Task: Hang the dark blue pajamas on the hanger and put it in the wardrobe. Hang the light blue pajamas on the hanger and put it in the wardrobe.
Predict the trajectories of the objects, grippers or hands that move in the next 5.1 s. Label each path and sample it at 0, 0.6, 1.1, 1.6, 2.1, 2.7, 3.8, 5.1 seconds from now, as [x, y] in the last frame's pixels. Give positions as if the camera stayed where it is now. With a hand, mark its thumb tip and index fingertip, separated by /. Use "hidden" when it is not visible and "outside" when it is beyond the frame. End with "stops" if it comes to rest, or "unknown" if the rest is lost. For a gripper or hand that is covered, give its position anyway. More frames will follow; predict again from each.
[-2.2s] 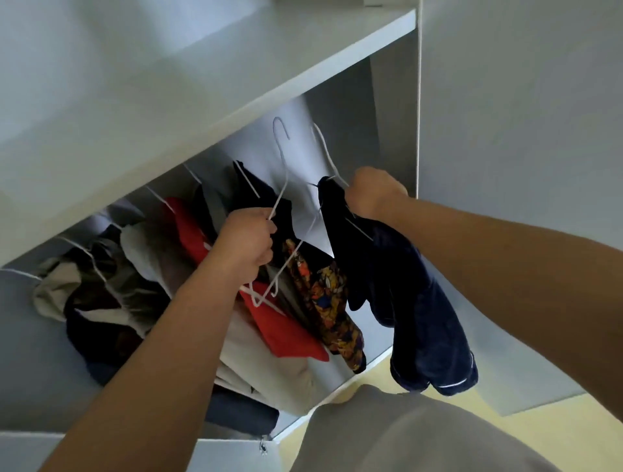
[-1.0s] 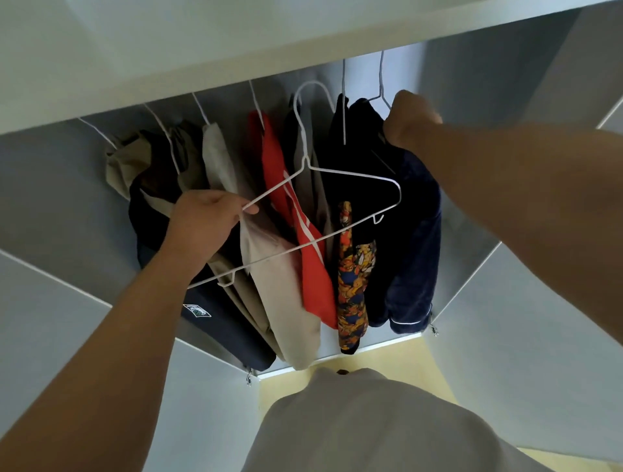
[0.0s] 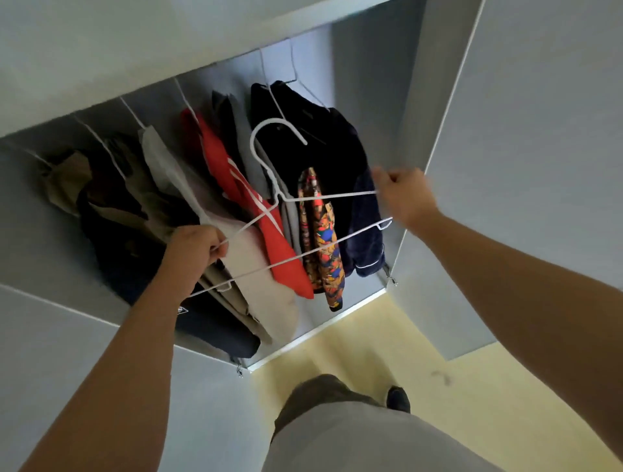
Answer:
white wire hanger: [284, 224] [395, 360] outside hidden hidden hidden hidden hidden
left hand: [217, 251]/[226, 250] [421, 339]/[393, 363] outside unknown
right hand: [374, 168]/[382, 202] [561, 405]/[554, 457] unknown

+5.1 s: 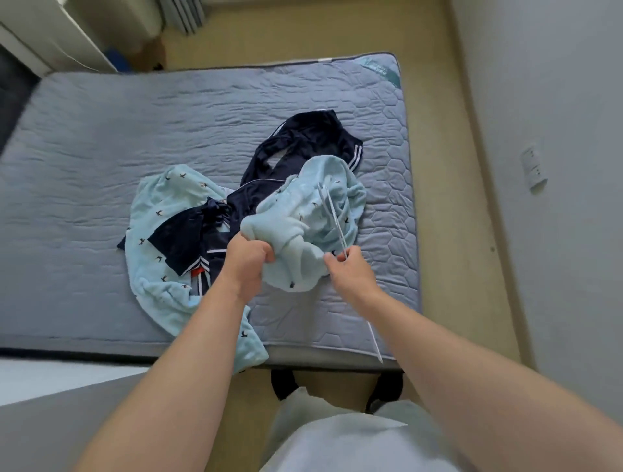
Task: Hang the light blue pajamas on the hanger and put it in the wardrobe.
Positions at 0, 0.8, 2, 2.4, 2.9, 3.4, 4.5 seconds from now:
white wire hanger: [346, 251] [380, 332] [312, 234] [209, 194] [257, 164] [314, 170] [216, 166]
light blue bird-print pajama top: [307, 224] [309, 250] [281, 267] [254, 293] [270, 265] [274, 270] [252, 283]
left hand: [273, 259]/[278, 237] [249, 221]/[290, 231] [164, 267]/[179, 270] [182, 247]/[177, 237] [181, 272]/[185, 269] [171, 235]/[178, 233] [150, 226]/[157, 205]
right hand: [325, 251]/[337, 259] [328, 261]/[341, 251] [257, 216]/[295, 209] [191, 290]/[221, 240] [250, 204]/[250, 179] [295, 209]/[312, 185] [224, 187]/[220, 181]

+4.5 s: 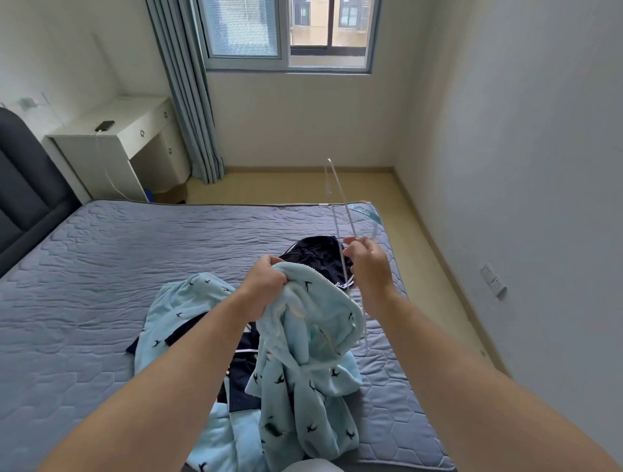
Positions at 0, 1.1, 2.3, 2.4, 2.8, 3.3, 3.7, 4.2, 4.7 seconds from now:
white wire hanger: [346, 238] [303, 296] [331, 262] [330, 258] [324, 267] [313, 269] [320, 262] [331, 253] [334, 229]
light blue bird-print pajama top: [307, 360] [277, 331] [314, 306] [314, 305] [306, 322] [290, 324] [301, 327] [319, 335] [321, 311]
left hand: [279, 282]/[286, 268] [301, 236]/[303, 222] [246, 267]/[251, 262] [248, 267]/[253, 264] [244, 250]/[250, 249] [247, 240]/[231, 234] [297, 276]/[292, 267] [276, 278]/[285, 281] [287, 240]/[288, 237]
right hand: [351, 250]/[344, 248] [315, 264]/[318, 273] [381, 232]/[372, 252] [385, 233]/[379, 253] [376, 243]/[369, 265] [306, 262]/[328, 285] [307, 260]/[315, 276] [322, 252]/[335, 270] [344, 244]/[373, 214]

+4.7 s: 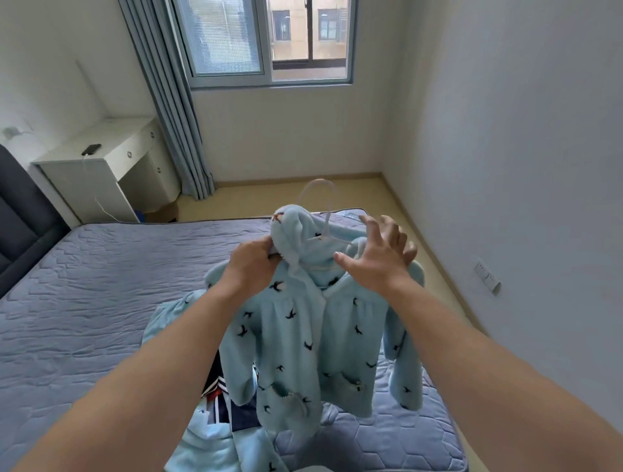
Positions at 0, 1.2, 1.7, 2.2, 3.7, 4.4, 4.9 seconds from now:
white wire hanger: [324, 238] [316, 238] [310, 244] [301, 236] [318, 230] [370, 222] [440, 223]
light blue bird-print pajama top: [316, 321] [309, 313] [315, 318] [306, 300] [315, 291] [376, 295] [452, 331]
left hand: [278, 252]/[279, 249] [267, 246]/[268, 251] [262, 263]/[257, 272] [256, 247]/[248, 255] [270, 252]/[276, 245] [304, 213]/[303, 203] [374, 260]/[390, 250]
right hand: [335, 253]/[361, 220] [374, 263]/[382, 256] [352, 223]/[354, 242] [372, 267]/[363, 278] [368, 245]/[371, 248] [422, 238]/[420, 236] [499, 252]/[494, 257]

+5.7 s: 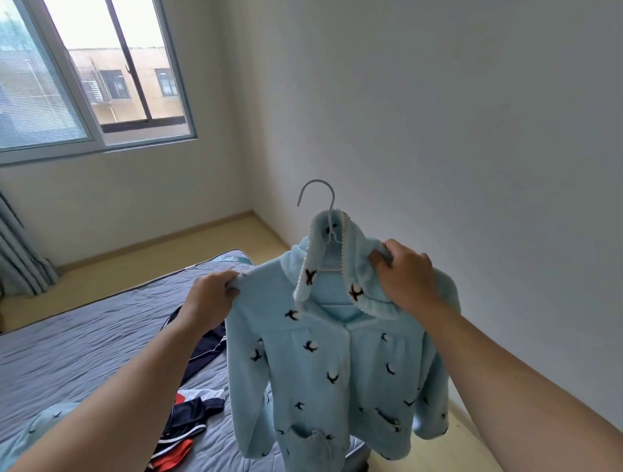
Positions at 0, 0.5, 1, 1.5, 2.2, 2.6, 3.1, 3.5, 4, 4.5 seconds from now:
white wire hanger: [332, 245] [358, 245] [348, 240] [383, 253] [418, 264] [462, 278] [547, 330] outside hidden hidden
light blue bird-print pajama top: [336, 346] [355, 349] [360, 346] [364, 344] [404, 373] [431, 372] [508, 416] outside hidden hidden
left hand: [233, 292]/[237, 290] [234, 277]/[236, 278] [320, 291]/[301, 244] [380, 289]/[352, 254] [415, 299]/[388, 272] [450, 314]/[427, 286] [482, 326]/[493, 322] outside unknown
right hand: [372, 249]/[378, 259] [398, 257]/[397, 262] [392, 244]/[403, 258] [449, 239]/[434, 258] [453, 302]/[456, 289] [501, 306]/[520, 311] [608, 386]/outside outside unknown

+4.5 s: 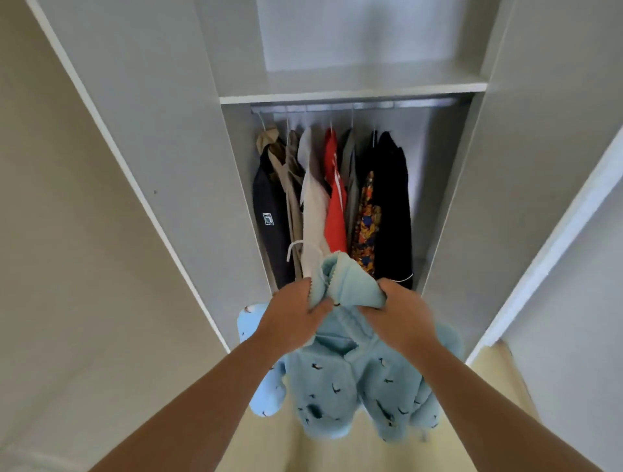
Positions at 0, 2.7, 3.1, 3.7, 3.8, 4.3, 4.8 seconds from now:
white wire hanger: [304, 248] hidden hidden hidden hidden [418, 103] hidden
light blue bird-print pajama top: [346, 360] [423, 134] [423, 148] [415, 134] [415, 127] stops
right hand: [359, 302]/[371, 297] [426, 129]/[434, 120] [424, 139]/[432, 134] [429, 145]/[432, 144] [439, 140]/[435, 147] [483, 176]/[460, 188] outside/[575, 460]

